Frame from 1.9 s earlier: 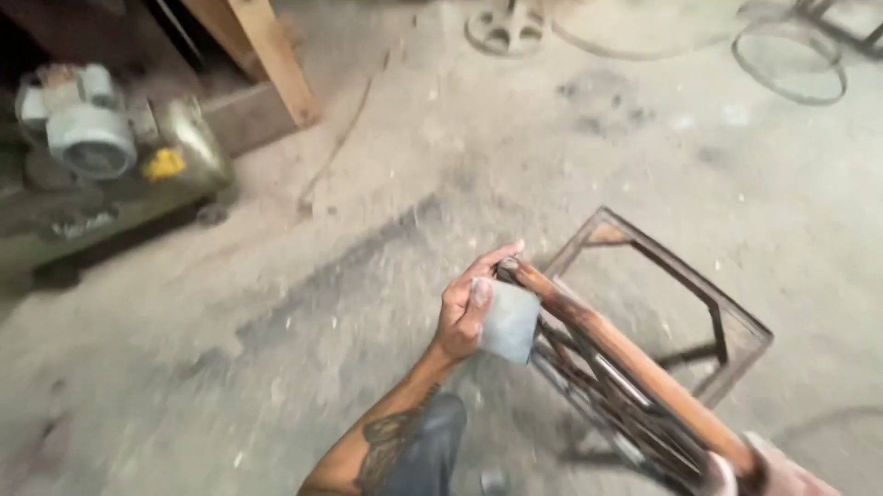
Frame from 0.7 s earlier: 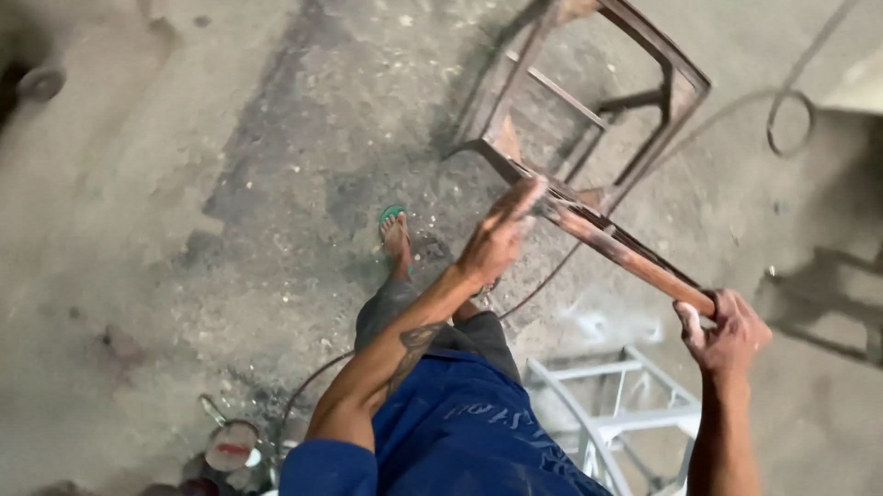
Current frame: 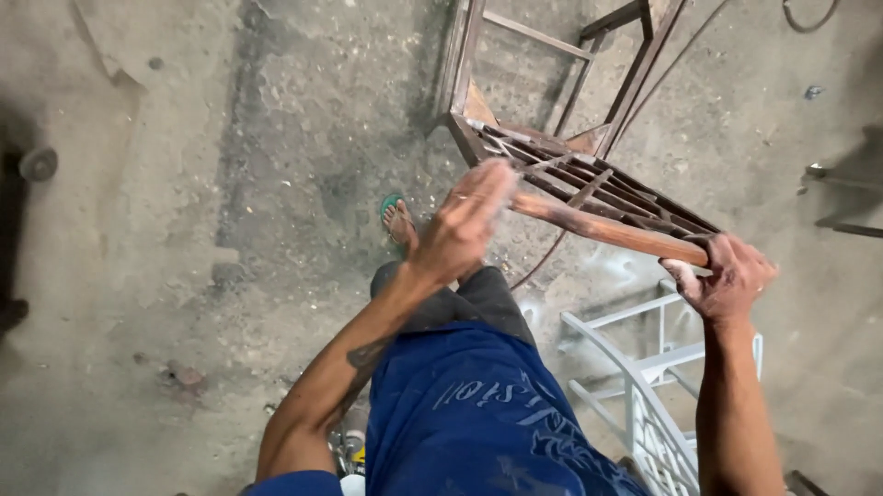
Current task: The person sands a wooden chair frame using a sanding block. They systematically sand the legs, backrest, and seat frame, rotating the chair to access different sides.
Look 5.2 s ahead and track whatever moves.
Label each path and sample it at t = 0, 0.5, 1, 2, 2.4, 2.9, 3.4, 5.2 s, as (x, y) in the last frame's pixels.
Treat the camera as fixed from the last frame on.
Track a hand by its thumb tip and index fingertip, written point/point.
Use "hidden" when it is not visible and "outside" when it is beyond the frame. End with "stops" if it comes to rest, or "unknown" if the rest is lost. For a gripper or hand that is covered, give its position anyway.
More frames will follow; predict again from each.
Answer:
brown wooden chair frame: (566, 158) (584, 164) (639, 149) (665, 43) (692, 69) (667, 182) (618, 145) hidden
gray sanding pad: (502, 200) (418, 182) (572, 221) (473, 131) (535, 96) (486, 287) (489, 261) (514, 218)
left hand: (486, 206)/(510, 175) (416, 198)/(430, 169) (588, 249)/(591, 235) (485, 134)/(469, 146) (552, 80)/(559, 88) (507, 263)/(505, 260) (652, 262)/(697, 261) unknown
right hand: (663, 260)/(709, 268) (662, 259)/(707, 254) (712, 262)/(744, 234) (596, 169)/(614, 197) (604, 180)/(612, 204) (474, 283)/(471, 277) (485, 270)/(501, 261) (499, 211)/(530, 221)

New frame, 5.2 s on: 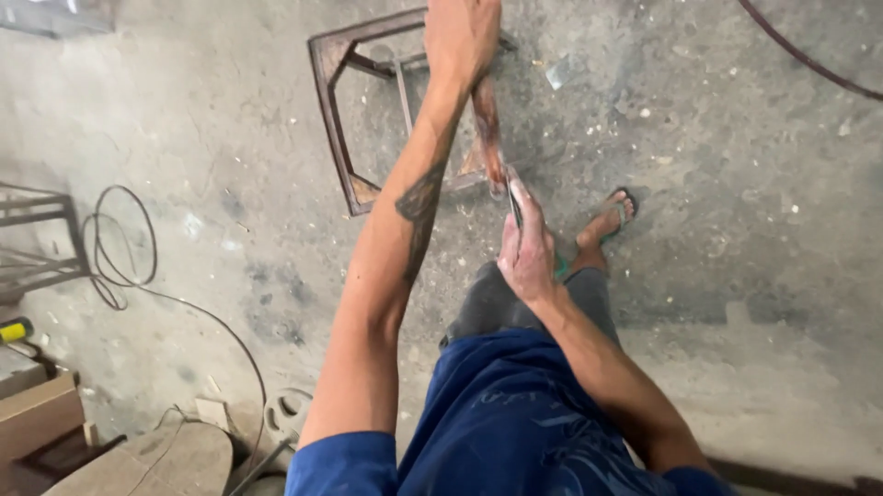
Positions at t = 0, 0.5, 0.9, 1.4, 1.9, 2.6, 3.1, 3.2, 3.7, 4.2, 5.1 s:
brown wooden chair frame: hidden (406, 112) (397, 89) (409, 102) (482, 82) (475, 82) (476, 88) (479, 81) (425, 60) (415, 67) (415, 15)
gray sanding pad: (512, 200) (511, 153) (520, 145) (503, 173) (509, 126) (514, 186) (514, 178) (524, 201) (506, 106) outside outside
right hand: (511, 216)/(509, 184) (492, 200)/(487, 163) (480, 177)/(475, 135) (500, 215)/(503, 169) (492, 171)/(500, 124) (524, 222)/(515, 185) (507, 207)/(521, 159) (512, 223)/(526, 178) (497, 130)/(509, 74) (472, 6)/outside outside

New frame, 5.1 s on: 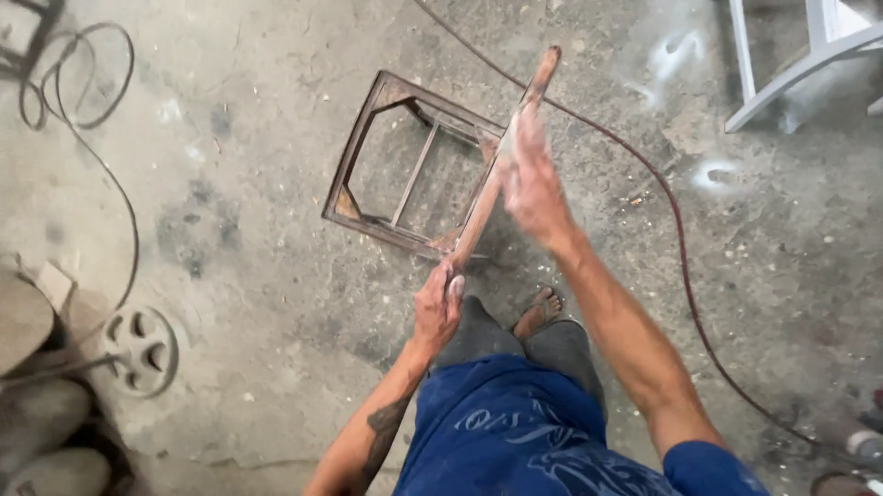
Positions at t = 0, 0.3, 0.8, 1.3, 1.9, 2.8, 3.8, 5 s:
brown wooden chair frame: (448, 172) (446, 173) (426, 180) (404, 163) (397, 155) (391, 161) (381, 203) (413, 201)
gray sanding pad: (516, 141) (493, 224) (506, 142) (491, 118) (497, 143) (474, 137) (455, 305) (409, 288)
left hand: (461, 280)/(452, 261) (441, 276)/(453, 258) (448, 283)/(449, 258) (443, 281)/(461, 251) (435, 276)/(455, 252) (429, 273)/(455, 242) (424, 316)/(430, 290) (408, 304)/(397, 267)
right hand: (504, 167)/(513, 115) (469, 254)/(466, 215) (479, 163)/(500, 100) (448, 144)/(483, 90) (459, 165)/(482, 120) (470, 161)/(465, 103) (445, 334)/(417, 303) (515, 140)/(499, 99)

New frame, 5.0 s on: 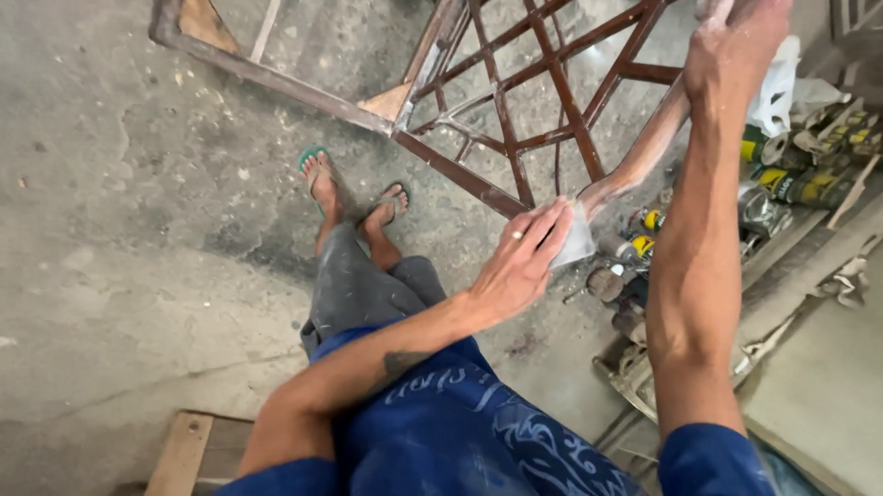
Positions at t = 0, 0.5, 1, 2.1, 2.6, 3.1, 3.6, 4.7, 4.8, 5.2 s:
brown wooden chair frame: (469, 76) (460, 78) (450, 87) hidden (485, 30) (499, 14) (633, 31) (730, 15) (730, 15) outside
gray sanding pad: (568, 237) (586, 218) (553, 243) (591, 219) (637, 191) (660, 188) outside outside outside outside
left hand: (535, 251)/(567, 213) (562, 234)/(589, 189) (539, 260)/(568, 225) (582, 234)/(612, 187) (583, 211)/(656, 162) (651, 209)/(680, 153) (764, 33)/outside outside outside (764, 61)/outside
right hand: (717, 27)/outside (723, 0)/outside (717, 21)/outside unknown

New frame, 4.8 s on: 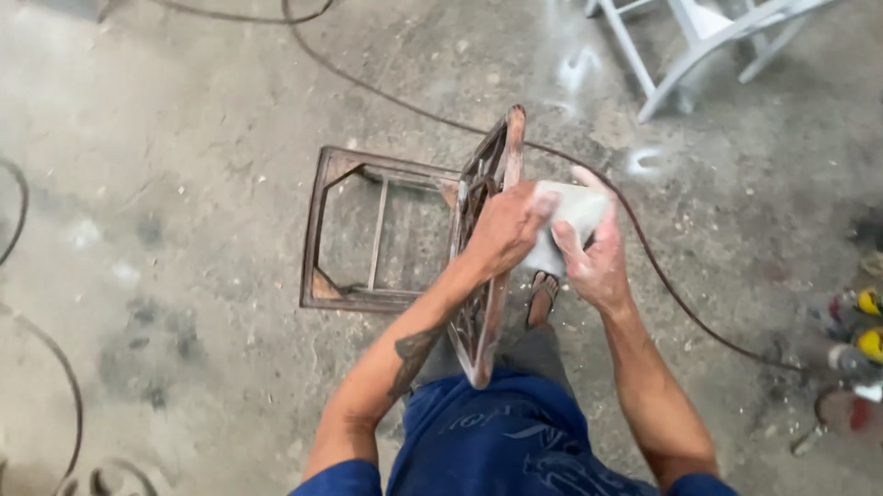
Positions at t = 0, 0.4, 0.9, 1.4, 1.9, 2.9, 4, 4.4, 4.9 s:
brown wooden chair frame: (435, 234) (445, 210) (451, 202) (448, 199) (446, 199) (432, 249) (441, 210) (461, 160) (464, 168)
gray sanding pad: (566, 225) (529, 165) (522, 130) (527, 132) (526, 105) (527, 116) (537, 106) (551, 103) (528, 94)
left hand: (565, 207)/(557, 202) (525, 225)/(501, 196) (523, 220)/(503, 188) (520, 223)/(498, 190) (521, 223)/(496, 190) (532, 220)/(507, 184) (535, 153)/(512, 135) (534, 137)/(506, 150) (532, 169)/(499, 174)
right hand: (555, 226)/(587, 175) (542, 191)/(521, 154) (539, 175)/(522, 118) (542, 160)/(523, 111) (536, 133)/(522, 81) (543, 136)/(513, 98) (544, 118)/(515, 95) (563, 104)/(540, 91) (573, 101)/(518, 84)

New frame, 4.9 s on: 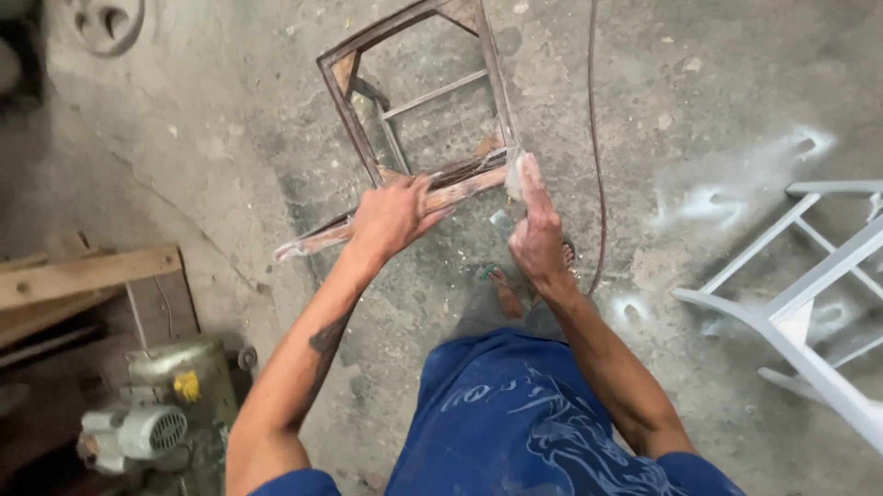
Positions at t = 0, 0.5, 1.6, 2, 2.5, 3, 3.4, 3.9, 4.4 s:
brown wooden chair frame: (421, 152) (392, 151) outside outside outside outside outside outside outside
gray sanding pad: (517, 175) (534, 192) outside outside outside outside outside outside outside
left hand: (447, 215)/(432, 188) (429, 203)/(421, 179) outside outside outside outside outside outside outside
right hand: (534, 221)/(519, 160) (539, 213)/(548, 169) outside outside outside outside outside outside outside

